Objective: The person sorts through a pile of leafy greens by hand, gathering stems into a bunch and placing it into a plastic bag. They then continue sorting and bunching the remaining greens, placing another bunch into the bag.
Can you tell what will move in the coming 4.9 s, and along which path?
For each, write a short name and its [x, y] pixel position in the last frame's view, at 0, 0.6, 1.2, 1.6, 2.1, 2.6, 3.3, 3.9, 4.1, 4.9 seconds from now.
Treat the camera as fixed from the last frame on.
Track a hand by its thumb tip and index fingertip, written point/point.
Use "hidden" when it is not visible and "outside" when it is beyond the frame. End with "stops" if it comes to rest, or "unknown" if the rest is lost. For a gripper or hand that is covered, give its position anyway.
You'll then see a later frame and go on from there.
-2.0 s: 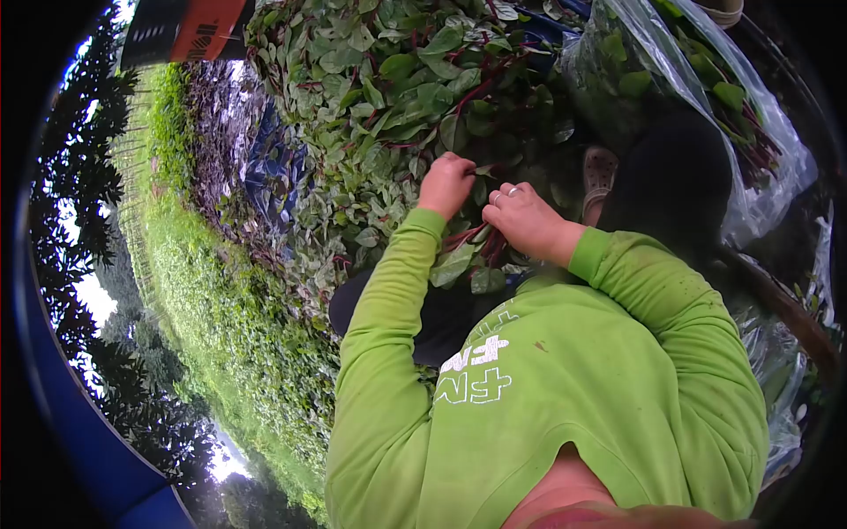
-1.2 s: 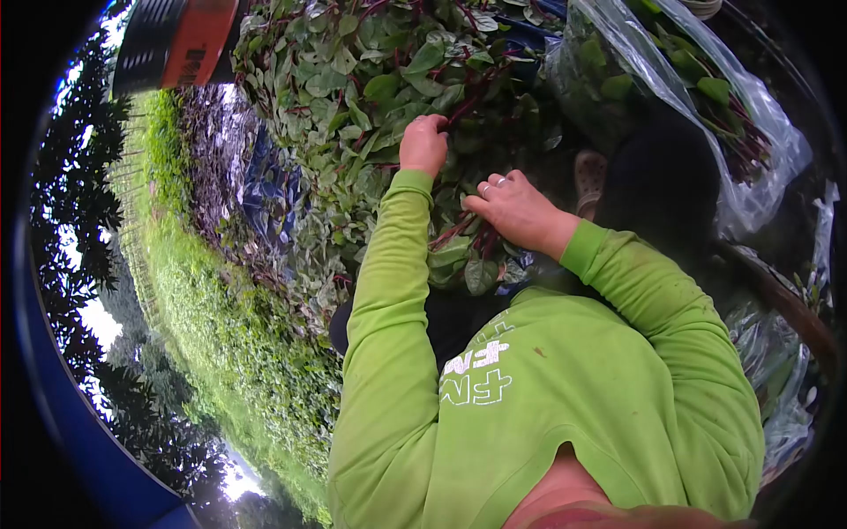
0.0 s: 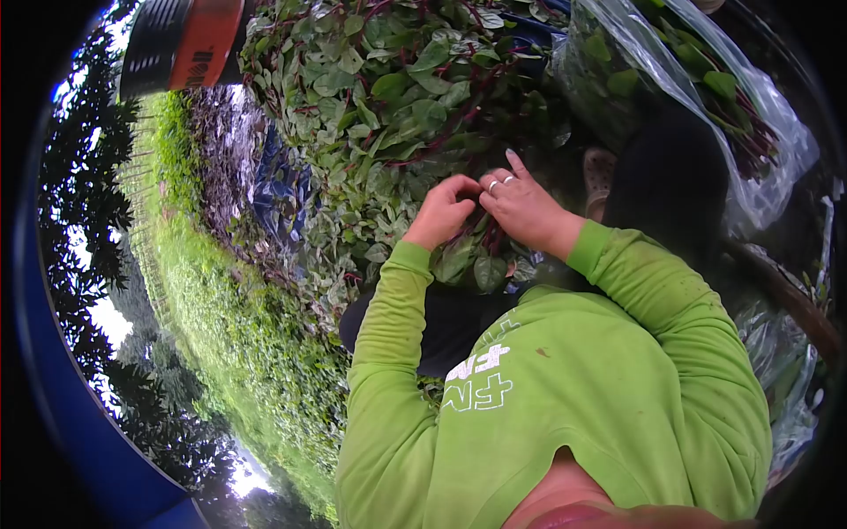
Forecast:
bunch of red-stemmed leafy greens: [488, 231] [503, 235] [503, 226] [504, 225] [500, 237] [493, 241] [509, 240] [490, 239] [498, 234] [487, 234]
left hand: [470, 206]/[480, 191] [479, 157]/[477, 144] [481, 186]/[482, 174] [520, 231]/[497, 202] [502, 233]/[508, 208] [487, 201]/[488, 191] [516, 176]/[520, 168] [468, 163]/[466, 148] [471, 159]/[466, 147] [446, 187]/[448, 177]
right hand: [493, 209]/[492, 201] [511, 220]/[505, 217] [513, 203]/[494, 187] [511, 211]/[498, 190] [507, 223]/[498, 214] [498, 234]/[491, 229] [520, 234]/[517, 226] [506, 221]/[496, 213] [513, 218]/[497, 207] [507, 208]/[500, 201]

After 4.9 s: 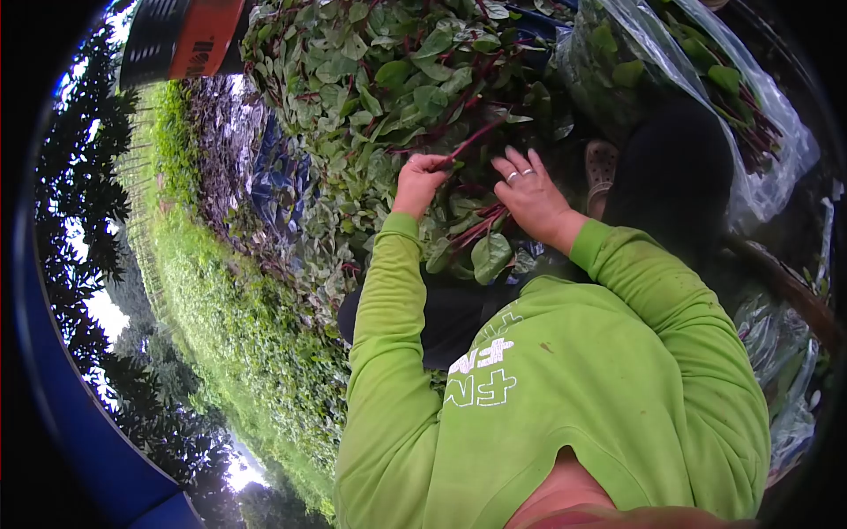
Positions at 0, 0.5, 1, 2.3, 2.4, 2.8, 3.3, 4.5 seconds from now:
left hand: [449, 174]/[450, 164] [454, 113]/[453, 95] [452, 137]/[457, 124] [477, 138]/[467, 137] [488, 131]/[469, 126] [455, 179]/[457, 164] [442, 109]/[448, 95] [452, 167]/[453, 164]
right hand: [510, 195]/[503, 188] [503, 194]/[494, 187] [503, 192]/[500, 186] [496, 205]/[490, 200] [499, 202]/[494, 197] [495, 201]/[491, 193] [497, 199]/[491, 194] [492, 198]/[481, 193]

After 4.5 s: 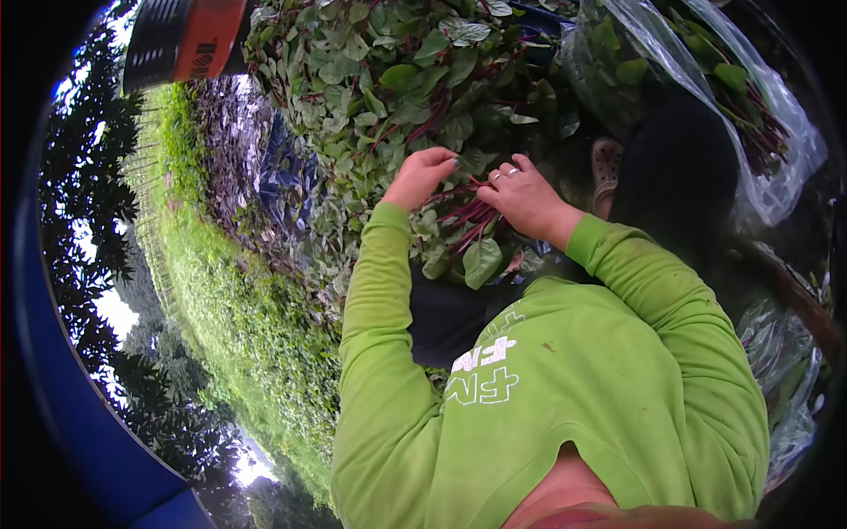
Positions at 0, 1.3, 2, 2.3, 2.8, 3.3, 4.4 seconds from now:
bunch of red-stemmed leafy greens: [479, 217] [483, 210] [481, 215] [482, 215] [481, 216] [485, 221] [500, 220]
left hand: [457, 168]/[458, 164] [414, 133]/[411, 115] [452, 164]/[451, 153] [464, 153]/[463, 138] [462, 162]/[469, 150] [488, 184]/[493, 197] [498, 229]/[487, 212]
right hand: [496, 200]/[485, 194] [506, 200]/[506, 191] [499, 201]/[496, 196] [501, 202]/[493, 194] [498, 200]/[488, 191] [498, 200]/[489, 188] [503, 192]/[504, 177]

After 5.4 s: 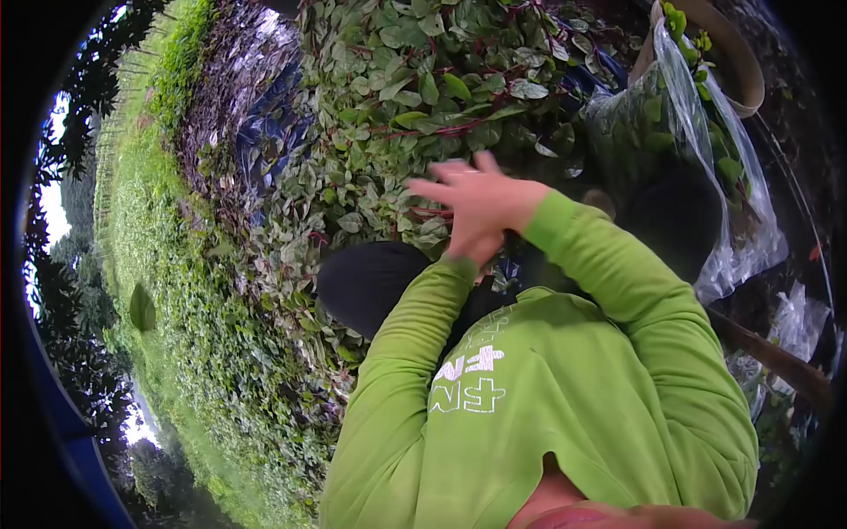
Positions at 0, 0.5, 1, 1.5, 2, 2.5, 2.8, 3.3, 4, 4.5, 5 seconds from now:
bunch of red-stemmed leafy greens: [476, 214] [502, 210] [502, 211] [495, 214] [498, 212] [498, 217] [494, 216] stops
left hand: [517, 207]/[512, 186] [514, 220]/[513, 195] [469, 100]/[461, 94] [421, 99]/[422, 94] [453, 112]/[450, 108] [482, 169]/[474, 159] [342, 173]/[350, 174] [423, 154]/[434, 157] [430, 117]/[433, 117] [425, 111]/[419, 103] [466, 133]/[467, 125]
right hand: [455, 250]/[409, 175] [520, 212]/[509, 178] [520, 202]/[516, 195] [515, 203]/[512, 194] [515, 201]/[514, 195] [509, 200]/[504, 193] [509, 203]/[504, 199] [510, 207]/[504, 202] [506, 209]/[501, 205] [508, 200]/[505, 198] [505, 198]/[483, 184]

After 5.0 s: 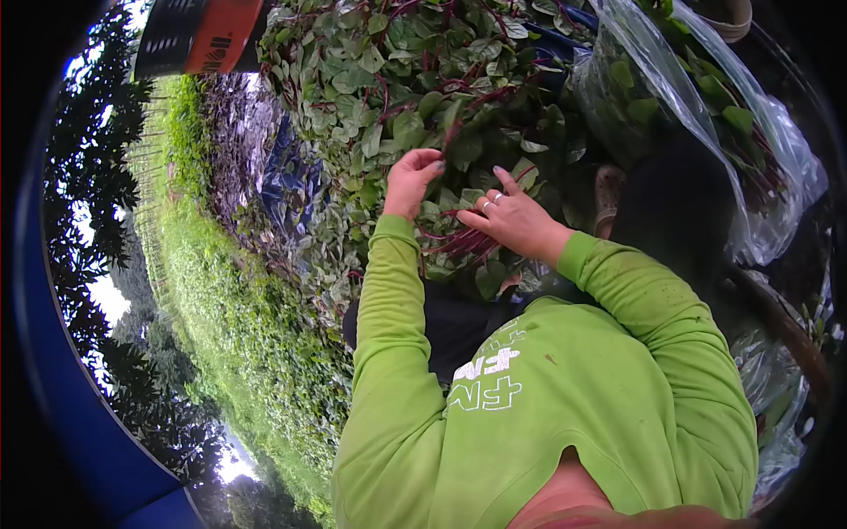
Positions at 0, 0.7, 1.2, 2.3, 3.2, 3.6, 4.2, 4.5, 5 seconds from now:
left hand: [439, 162]/[439, 152] [386, 112]/[382, 102] [404, 128]/[399, 118] [429, 90]/[425, 83] [469, 181]/[478, 192] [483, 192]/[489, 194] [495, 167]/[489, 156] [504, 179]/[492, 167] [405, 145]/[398, 146]
right hand: [491, 221]/[465, 213] [498, 216]/[492, 209] [499, 218]/[492, 211] [497, 221]/[469, 202] [488, 225]/[473, 209] [487, 231]/[478, 222] stops

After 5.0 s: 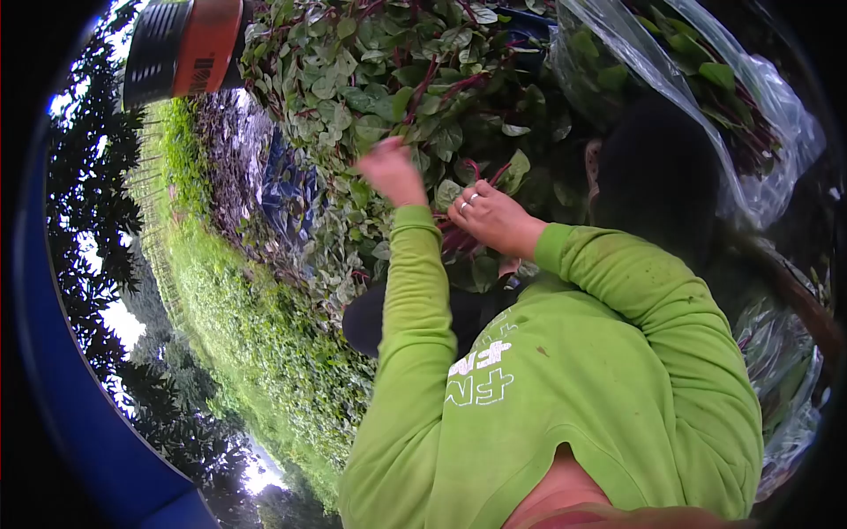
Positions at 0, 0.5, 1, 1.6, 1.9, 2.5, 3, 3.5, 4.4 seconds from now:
left hand: [383, 142]/[377, 143] [430, 102]/[423, 95] [426, 110]/[418, 105] [439, 184]/[459, 192] [446, 183]/[456, 184] [398, 135]/[395, 127] [455, 165]/[469, 170] [436, 80]/[433, 67] [435, 122]/[433, 112]
right hand: [471, 222]/[459, 209] [474, 217]/[461, 204] [477, 220]/[463, 208] [476, 217]/[456, 198] [481, 213]/[469, 200] [476, 216]/[467, 207] [481, 212]/[462, 190] [485, 218]/[471, 200] [487, 223]/[471, 203]

